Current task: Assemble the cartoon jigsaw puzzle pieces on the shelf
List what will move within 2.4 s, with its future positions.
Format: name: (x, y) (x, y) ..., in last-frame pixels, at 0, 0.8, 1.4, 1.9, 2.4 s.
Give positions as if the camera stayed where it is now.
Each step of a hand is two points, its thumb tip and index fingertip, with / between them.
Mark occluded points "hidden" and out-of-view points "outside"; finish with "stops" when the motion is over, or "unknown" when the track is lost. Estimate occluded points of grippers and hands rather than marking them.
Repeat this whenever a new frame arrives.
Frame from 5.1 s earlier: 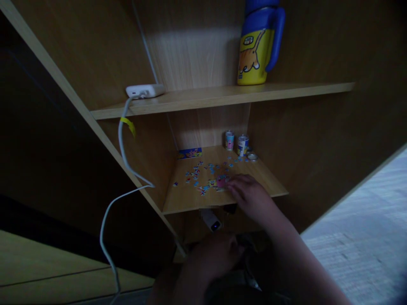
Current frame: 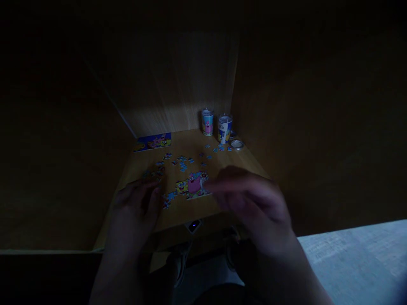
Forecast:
left hand: (158, 190)/(158, 186) (164, 195)/(169, 192) (190, 202)/(199, 189) (194, 207)/(201, 196) (195, 205)/(201, 197)
right hand: (224, 181)/(207, 171) (215, 166)/(221, 152) (225, 168)/(217, 162) (215, 170)/(216, 171) (214, 170)/(218, 172)

